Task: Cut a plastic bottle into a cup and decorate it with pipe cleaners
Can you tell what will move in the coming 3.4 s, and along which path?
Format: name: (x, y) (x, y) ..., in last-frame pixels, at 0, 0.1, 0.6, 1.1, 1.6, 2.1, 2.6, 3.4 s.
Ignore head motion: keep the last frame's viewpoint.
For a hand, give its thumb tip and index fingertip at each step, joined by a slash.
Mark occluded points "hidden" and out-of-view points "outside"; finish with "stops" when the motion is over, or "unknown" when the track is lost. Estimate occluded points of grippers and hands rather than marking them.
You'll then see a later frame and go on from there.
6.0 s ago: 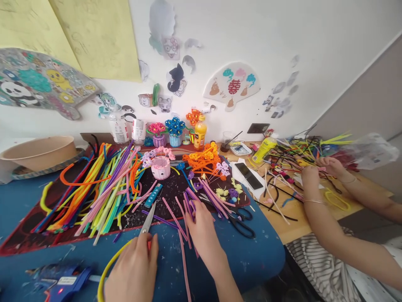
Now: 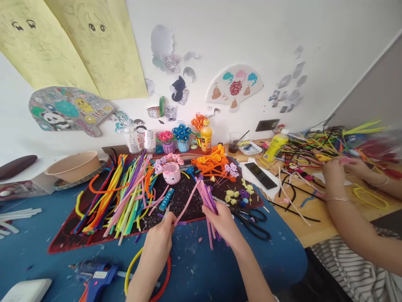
bunch of pink and purple pipe cleaners: (209, 208) (214, 209) (221, 209) (232, 203) (222, 201) (215, 205) (219, 207) (223, 204)
pink pipe cleaner: (187, 204) (188, 206) (199, 215) (205, 210) (202, 208) (210, 233) (215, 236) hidden
purple pipe cleaner: (190, 221) (190, 221) (192, 223) (201, 210) (198, 202) (190, 208) (182, 211) hidden
left hand: (168, 225)/(175, 229) (169, 224)/(177, 228) (184, 232)/(198, 229) (196, 219)/(195, 223) (201, 208)/(200, 217) (197, 204)/(193, 219) (188, 206)/(186, 222) (206, 221)/(212, 206)
right hand: (203, 206)/(206, 215) (206, 201)/(208, 213) (210, 201)/(212, 208) (218, 202)/(216, 203) (206, 203)/(206, 204) (203, 207)/(206, 217) (207, 207)/(208, 219) (211, 202)/(208, 206)

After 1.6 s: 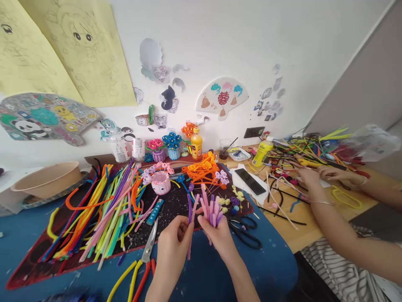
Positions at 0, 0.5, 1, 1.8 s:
bunch of pink and purple pipe cleaners: (212, 211) (205, 217) (210, 219) (214, 215)
pink pipe cleaner: (193, 220) (201, 248) (206, 251) hidden
purple pipe cleaner: (189, 214) (180, 221) (172, 225) hidden
left hand: (192, 221)/(191, 230) (187, 217)/(183, 234) (178, 219)/(176, 236) (196, 234)/(203, 218)
right hand: (196, 215)/(197, 216) (192, 219)/(196, 230) (197, 219)/(199, 232) (202, 214)/(199, 218)

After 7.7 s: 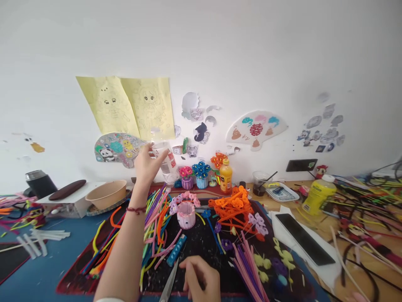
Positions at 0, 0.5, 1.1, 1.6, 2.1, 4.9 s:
clear plastic bottle with white and red label: (165, 161) (222, 255) (224, 259) (222, 257) (221, 256) (256, 218)
cut-off plastic bottle top with label: hidden (164, 185) (169, 175) (171, 170) (173, 150) hidden
left hand: (167, 152)/(156, 146) (228, 266)/(216, 234) (170, 177)/(166, 174) (172, 176)/(168, 173) (175, 158)/(175, 154) unknown
right hand: (190, 257)/(180, 264) (223, 287)/(246, 254) (210, 268)/(229, 247) unknown

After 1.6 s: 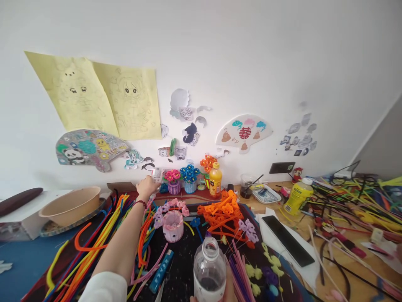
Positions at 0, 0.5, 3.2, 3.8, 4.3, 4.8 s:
clear plastic bottle with white and red label: (215, 277) (213, 275) (258, 239) (246, 211) (240, 208) (253, 248)
cut-off plastic bottle top with label: (156, 175) (159, 155) hidden (146, 169) (149, 175) (152, 178)
left hand: (157, 181)/(153, 179) (162, 163)/(162, 159) unknown

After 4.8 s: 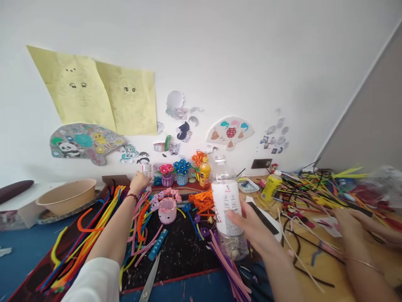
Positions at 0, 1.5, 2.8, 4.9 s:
clear plastic bottle with white and red label: (227, 208) outside (223, 292) outside
left hand: (150, 177)/(146, 174) outside/(161, 301) (161, 301)/(163, 281) unknown
right hand: (225, 210)/(220, 195) outside (268, 291)/(253, 257) outside

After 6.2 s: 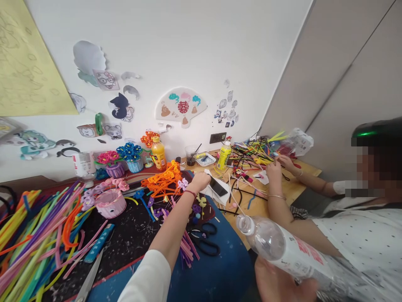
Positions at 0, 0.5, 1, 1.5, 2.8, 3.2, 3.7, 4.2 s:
clear plastic bottle with white and red label: (292, 254) (291, 254) (273, 248) (243, 230) (197, 251) stops
white paper tissue: (214, 191) (214, 189) (207, 178) (166, 168) (132, 296) (132, 296) outside (136, 297)
left hand: (211, 186)/(211, 180) (214, 182)/(214, 175) (213, 168)/(213, 162) (142, 169)/(144, 165) outside outside outside (112, 300)/outside
right hand: (314, 275)/(296, 245) (311, 272)/(294, 246) (287, 262)/(275, 236) (267, 241)/(252, 221) (209, 259)/(213, 230) (206, 257)/(213, 226) (208, 260)/(217, 227) (210, 259)/(212, 230)

